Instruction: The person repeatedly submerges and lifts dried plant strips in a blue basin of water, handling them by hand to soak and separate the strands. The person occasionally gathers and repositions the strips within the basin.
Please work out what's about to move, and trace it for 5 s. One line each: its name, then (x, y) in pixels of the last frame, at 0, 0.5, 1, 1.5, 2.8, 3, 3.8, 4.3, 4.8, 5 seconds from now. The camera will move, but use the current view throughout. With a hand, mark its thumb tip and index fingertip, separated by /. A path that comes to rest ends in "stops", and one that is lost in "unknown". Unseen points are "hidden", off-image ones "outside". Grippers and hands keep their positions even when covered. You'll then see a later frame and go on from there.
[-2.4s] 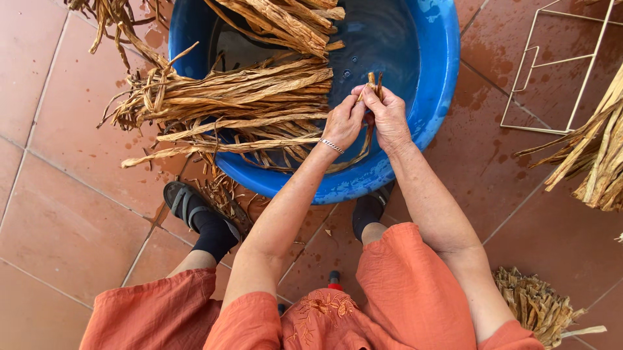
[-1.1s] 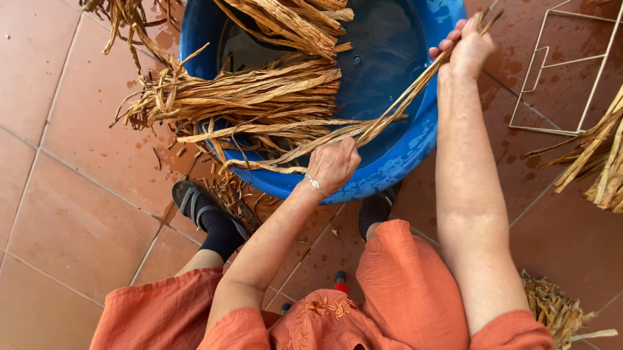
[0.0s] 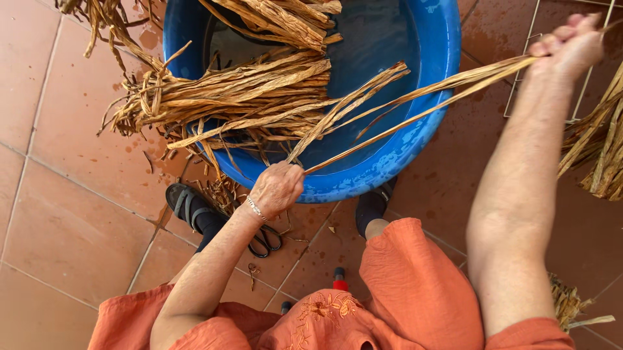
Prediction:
handful of dried plant strips: (448, 87) (403, 126) (385, 140) (374, 131) (406, 85) (431, 75) (377, 122) (370, 129) (372, 102) (387, 101)
left hand: (302, 178)/(297, 180) (316, 161)/(311, 149) (343, 109)/(337, 109) (328, 112)/(325, 111) (353, 144)/(351, 148) (331, 163)/(329, 165) (326, 159)/(316, 151) (355, 88)/(354, 90) (363, 114)/(363, 121) (357, 135)/(356, 140)
right hand: (596, 9)/(575, 10) (421, 51)/(422, 55) (406, 87)/(394, 94) (368, 76)/(371, 77) outside/(487, 7) outside (393, 48)/(395, 55) (360, 76)/(353, 77) (392, 60)/(383, 65) (430, 29)/(419, 36)

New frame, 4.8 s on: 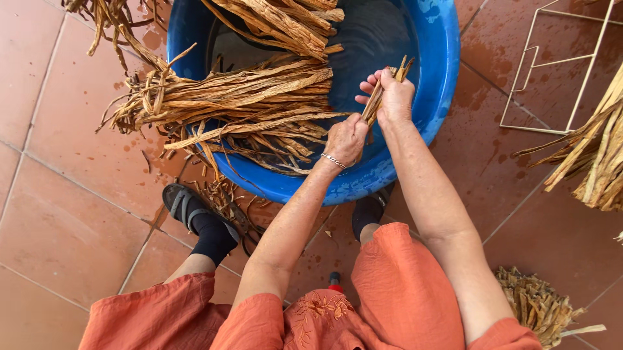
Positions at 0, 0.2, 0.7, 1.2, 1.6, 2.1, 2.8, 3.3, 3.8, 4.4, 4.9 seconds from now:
handful of dried plant strips: (371, 109) (385, 108) (424, 88) (379, 143) (383, 141) (382, 136) (406, 95) (427, 86) (433, 84) (369, 128) (375, 131)
left hand: (361, 120)/(362, 127) (355, 141)/(354, 146) (316, 170)/(314, 170) (308, 149)/(304, 141) (350, 109)/(347, 103) (393, 96)/(389, 96) (368, 144)/(362, 144) (340, 168)/(335, 169) (301, 161)/(299, 160) (298, 158)/(293, 153) (307, 85)/(308, 80)
right hand: (391, 68)/(382, 73) (429, 39)/(418, 45) outside/(518, 5) (359, 95)/(367, 90) (362, 94)/(366, 95) (405, 73)/(394, 84) (507, 21)/(493, 31) (576, 10)/(554, 16) (604, 2)/(592, 7) (351, 97)/(360, 86) (359, 78)/(356, 82)

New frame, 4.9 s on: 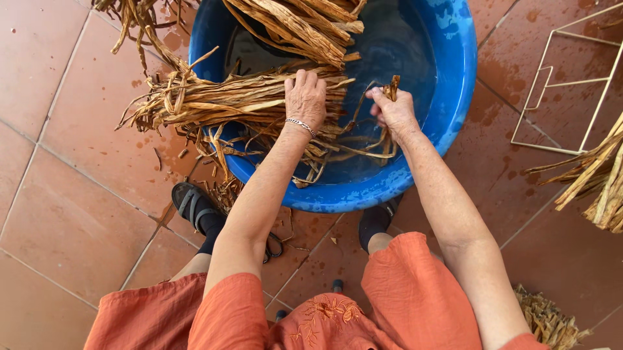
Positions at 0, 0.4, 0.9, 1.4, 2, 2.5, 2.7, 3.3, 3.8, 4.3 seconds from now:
handful of dried plant strips: (385, 141) (380, 136) (401, 116) (421, 108) (393, 121) (389, 138) (381, 137) (393, 120) (401, 113) (431, 90)
left hand: (320, 93)/(321, 88) (371, 107)/(375, 107) (383, 129)/(378, 135) (351, 168)/(349, 170) (313, 173)/(312, 170) (329, 112)/(327, 110) (353, 113)/(354, 111) (386, 113)/(387, 112) (362, 152)/(361, 156) (331, 169)/(327, 170)
right hand: (372, 88)/(368, 92) (378, 96)/(368, 99) (430, 65)/(419, 73) (504, 38)/(488, 45) (409, 72)/(409, 70) (371, 97)/(374, 93) (376, 97)/(374, 93) (401, 84)/(396, 90) (462, 47)/(449, 56) (559, 7)/(533, 21)

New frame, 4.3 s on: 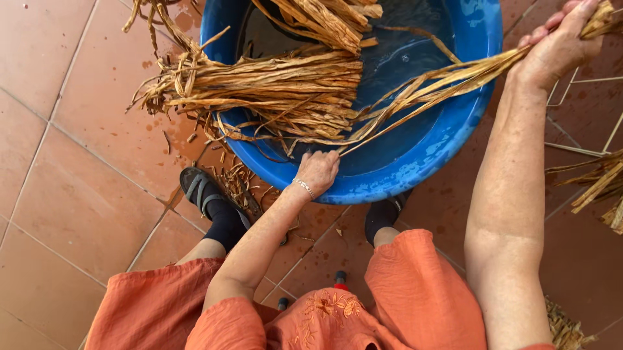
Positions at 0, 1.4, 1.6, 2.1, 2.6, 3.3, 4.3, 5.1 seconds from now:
handful of dried plant strips: (448, 83) (387, 134) (387, 134) (385, 135) (424, 107) (422, 116) (396, 126) (429, 97)
left hand: (340, 161)/(335, 162) (359, 146)/(357, 143) (361, 143)/(356, 135) (373, 114)/(379, 114) (360, 161)/(360, 164) (326, 138)/(329, 134) (386, 108)/(390, 112) (396, 130)/(395, 135)
right hand: outside/(563, 12) (373, 99)/(369, 100) (376, 104)/(374, 95) (380, 97)/(376, 101) (498, 38)/(487, 46) (373, 112)/(374, 100) (395, 96)/(385, 96) (510, 18)/(494, 26)

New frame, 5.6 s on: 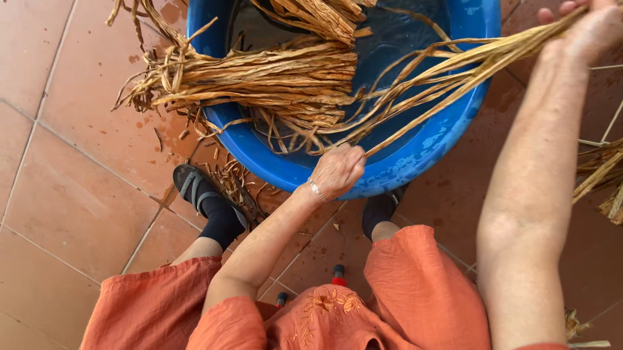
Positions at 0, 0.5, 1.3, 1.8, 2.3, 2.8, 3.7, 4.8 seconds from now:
handful of dried plant strips: (458, 70) (453, 72) (406, 126) (397, 128) (415, 93) (438, 84) (419, 104) (405, 104)
left hand: (363, 159)/(359, 161) (320, 167)/(321, 157) (362, 111)/(360, 95) (382, 96)/(387, 90) (386, 121)/(385, 125) (359, 150)/(360, 153) (321, 118)/(322, 115) (373, 125)/(377, 136)
right hand: outside (565, 2)/outside (375, 92)/(378, 93) (390, 78)/(387, 81) (457, 30)/(448, 38) outside/(533, 1) (366, 114)/(363, 100) (417, 57)/(418, 59)

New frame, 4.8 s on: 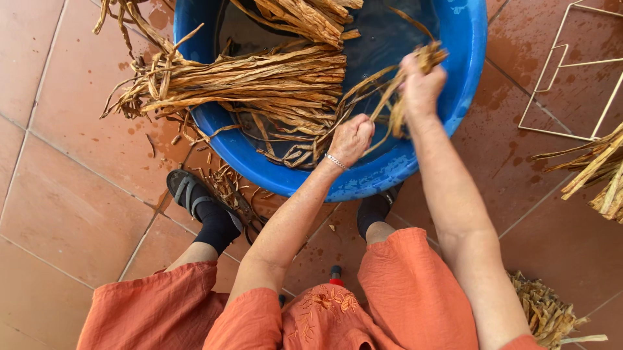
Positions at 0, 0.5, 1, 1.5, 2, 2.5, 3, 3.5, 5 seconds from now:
handful of dried plant strips: (397, 102) (426, 81) (438, 68) (415, 96) (380, 115) (414, 111) (411, 105) (391, 114) (432, 73)
left hand: (366, 124)/(370, 135) (343, 158)/(345, 162) (325, 171)/(323, 158) (312, 133)/(312, 129) (358, 105)/(357, 103) (271, 107)/(286, 79) (377, 98)/(378, 86) (383, 91)/(389, 103) (307, 164)/(311, 152)
right hand: (408, 55)/(409, 56) (482, 9)/(477, 16) (540, 1)/(531, 5) (366, 112)/(358, 99) (362, 96)/(360, 95) (446, 69)/(448, 75) (409, 70)/(413, 66) (392, 71)/(387, 77) outside/(498, 18)

